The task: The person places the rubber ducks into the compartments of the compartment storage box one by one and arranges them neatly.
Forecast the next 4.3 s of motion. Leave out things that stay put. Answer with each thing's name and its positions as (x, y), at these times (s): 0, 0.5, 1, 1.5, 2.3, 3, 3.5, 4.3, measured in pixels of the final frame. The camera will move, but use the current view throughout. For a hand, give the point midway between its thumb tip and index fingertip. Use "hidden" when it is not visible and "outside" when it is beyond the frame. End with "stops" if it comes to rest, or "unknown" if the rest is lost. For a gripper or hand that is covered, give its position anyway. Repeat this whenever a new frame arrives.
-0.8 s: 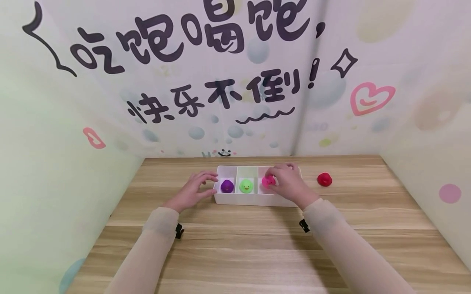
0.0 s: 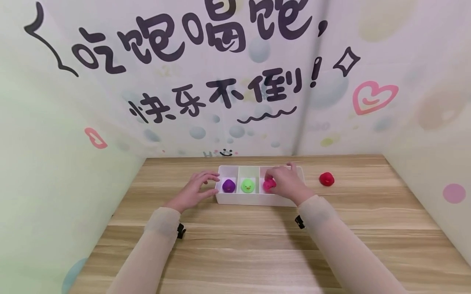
right hand: (265, 186) (276, 174) (300, 166) (318, 170) (324, 178) (326, 178) (326, 177) (325, 174)

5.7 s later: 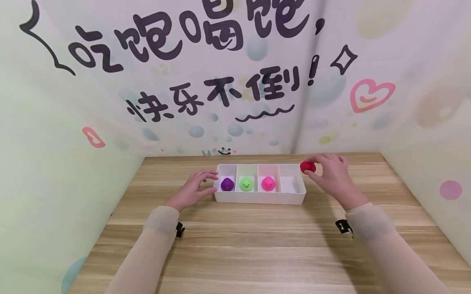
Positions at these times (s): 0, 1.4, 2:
red rubber duck: (308, 167) (292, 179) (290, 181)
right hand: (305, 168) (289, 179) (287, 182)

